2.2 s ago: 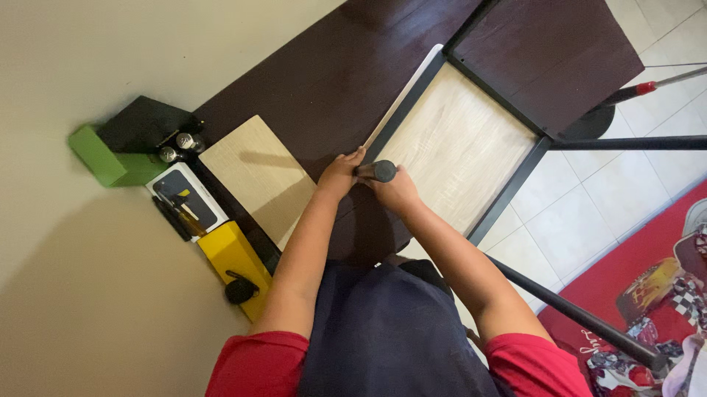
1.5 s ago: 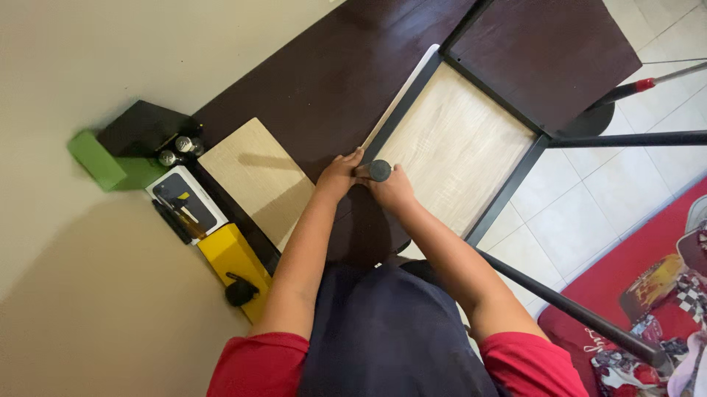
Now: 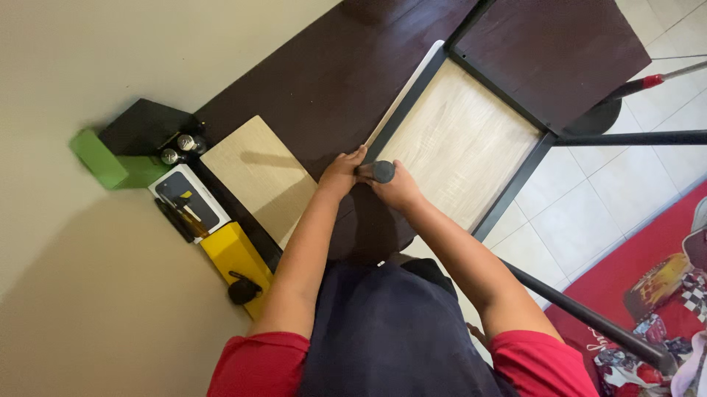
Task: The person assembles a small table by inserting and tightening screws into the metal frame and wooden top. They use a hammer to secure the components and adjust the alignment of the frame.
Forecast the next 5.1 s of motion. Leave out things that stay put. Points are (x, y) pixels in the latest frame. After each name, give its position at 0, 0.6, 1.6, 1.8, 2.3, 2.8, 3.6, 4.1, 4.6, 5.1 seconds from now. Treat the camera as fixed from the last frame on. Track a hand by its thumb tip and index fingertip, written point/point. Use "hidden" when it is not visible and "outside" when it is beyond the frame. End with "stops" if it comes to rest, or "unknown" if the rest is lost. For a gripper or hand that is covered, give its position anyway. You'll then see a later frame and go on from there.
small wooden table with black metal frame and legs: (460, 148) (457, 144) (458, 143) (457, 144) (454, 146) (450, 148) (446, 151) stops
left hand: (359, 178)/(366, 145) (361, 176)/(362, 142) (362, 179)/(361, 169) (366, 180)/(364, 171) (368, 181)/(367, 171) (368, 183)/(366, 178) stops
right hand: (368, 182)/(360, 175) (401, 168)/(394, 166) (378, 170)/(373, 164) (373, 174)/(373, 170) (372, 179)/(371, 175) (362, 179)/(369, 175) (376, 179)/(368, 170) (366, 180)/(376, 172) (364, 182)/(370, 174) (374, 175)/(381, 172)

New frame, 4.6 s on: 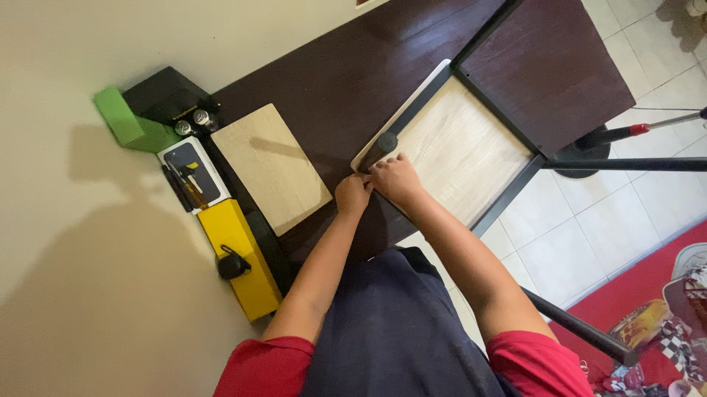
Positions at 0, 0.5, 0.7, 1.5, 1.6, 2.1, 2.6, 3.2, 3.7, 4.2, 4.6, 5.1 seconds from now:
right hand: (370, 181)/(376, 174) (381, 175)/(387, 174) (382, 184)/(382, 175) (371, 179)/(378, 177) (369, 193)/(376, 177) (369, 166)/(384, 181) (379, 183)/(382, 176) (368, 175)/(378, 183) (378, 182)/(380, 182) (377, 172)/(377, 184) (382, 177)/(385, 173) (369, 182)/(377, 191)

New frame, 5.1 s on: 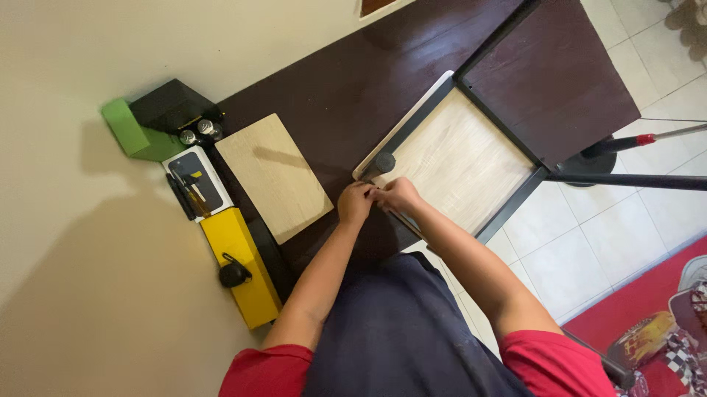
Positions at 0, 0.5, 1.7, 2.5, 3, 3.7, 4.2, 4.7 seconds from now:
left hand: (375, 192)/(373, 188) (374, 190)/(370, 187) (376, 191)/(374, 185) (380, 194)/(375, 192) (363, 181)/(357, 163) (366, 181)/(363, 160) stops
right hand: (371, 192)/(380, 202) (376, 190)/(380, 189) (376, 187)/(388, 191) (380, 194)/(374, 188) (389, 183)/(388, 182) (386, 180)/(383, 180) (375, 180)/(368, 172) (375, 183)/(371, 177)

